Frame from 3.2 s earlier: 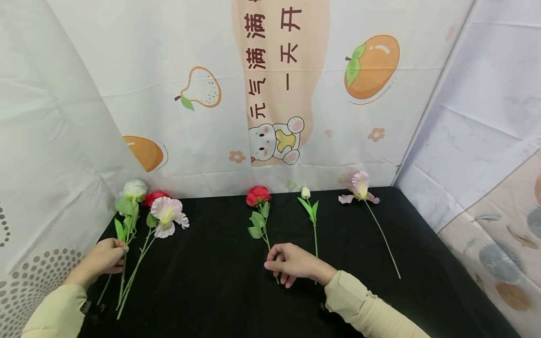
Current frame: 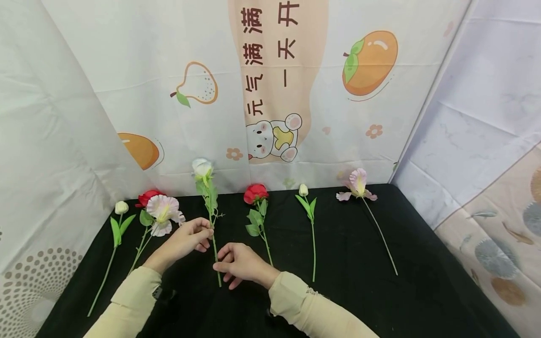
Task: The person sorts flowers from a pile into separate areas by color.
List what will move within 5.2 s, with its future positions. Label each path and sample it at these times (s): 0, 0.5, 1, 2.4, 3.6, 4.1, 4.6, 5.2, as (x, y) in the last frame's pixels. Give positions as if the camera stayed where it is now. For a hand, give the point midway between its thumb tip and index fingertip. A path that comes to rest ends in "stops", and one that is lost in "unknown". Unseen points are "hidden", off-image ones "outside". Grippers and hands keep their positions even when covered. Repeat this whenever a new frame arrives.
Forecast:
white rose: (211, 208) (211, 212) (209, 226) (210, 238) stops
left hand: (215, 232) (215, 234) (211, 238) (204, 241) (153, 244) (141, 260) (145, 253) (151, 258)
right hand: (218, 266) (212, 271) (206, 279) (209, 279) (257, 256) (276, 254) (285, 253) (292, 250)

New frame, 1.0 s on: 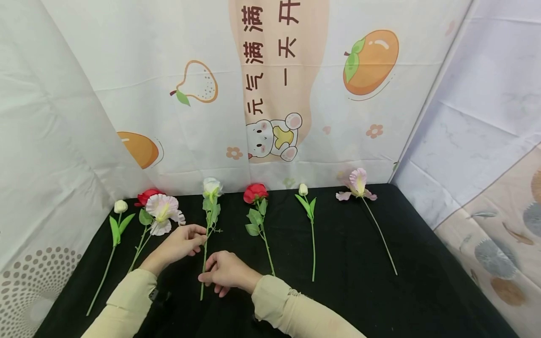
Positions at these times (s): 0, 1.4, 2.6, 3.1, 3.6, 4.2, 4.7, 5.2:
white rose: (209, 225) (210, 238) stops
pink iris: (154, 232) (154, 232) (154, 232) (154, 232) (153, 233) (157, 235) (168, 219) (208, 200)
left hand: (210, 238) (204, 241) (152, 243) (140, 259) (145, 253) (150, 257) (171, 241) (219, 224)
right hand: (205, 279) (209, 279) (256, 256) (276, 254) (285, 253) (291, 250) (295, 239) (296, 225)

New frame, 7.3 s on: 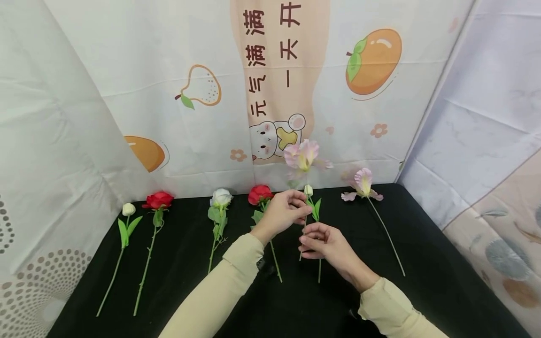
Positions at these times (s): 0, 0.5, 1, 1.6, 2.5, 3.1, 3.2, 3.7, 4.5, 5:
pink iris: (306, 185) (344, 184) (367, 185) (383, 193) (386, 208) (383, 211) stops
left hand: (317, 205) (347, 205) (370, 209) (378, 232) (348, 252) (275, 243) (256, 241) (192, 253) (150, 243) (152, 243)
right hand: (308, 238) (335, 235) (361, 237) (386, 237) (392, 235) (394, 236) (394, 235) (394, 233) (374, 227) (359, 233)

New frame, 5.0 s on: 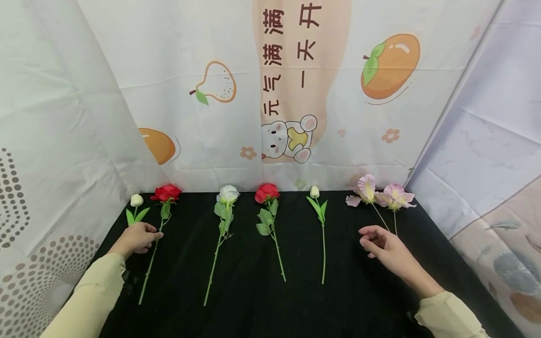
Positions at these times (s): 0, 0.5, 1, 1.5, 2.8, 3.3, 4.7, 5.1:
red rose: (161, 229) (161, 229) (162, 229) (162, 229) (177, 215) (200, 204) (270, 208) (276, 209)
left hand: (159, 235) (162, 238) (160, 240) (161, 239) (180, 225) (205, 215) (275, 218) (282, 218)
right hand: (367, 238) (362, 240) (362, 243) (362, 244) (350, 242) (335, 243) (276, 263) (275, 264)

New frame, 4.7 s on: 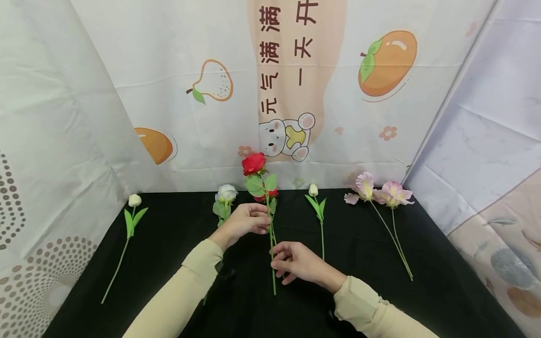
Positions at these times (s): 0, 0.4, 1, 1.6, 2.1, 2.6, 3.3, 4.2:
red rose: (268, 207) (274, 207) (282, 214) (282, 218) (281, 228) stops
left hand: (274, 217) (280, 217) (267, 223) (248, 234) (230, 241) (226, 241) (161, 233) unknown
right hand: (275, 262) (274, 263) (278, 254) (281, 248) (281, 249) (282, 248) (295, 245) (301, 248)

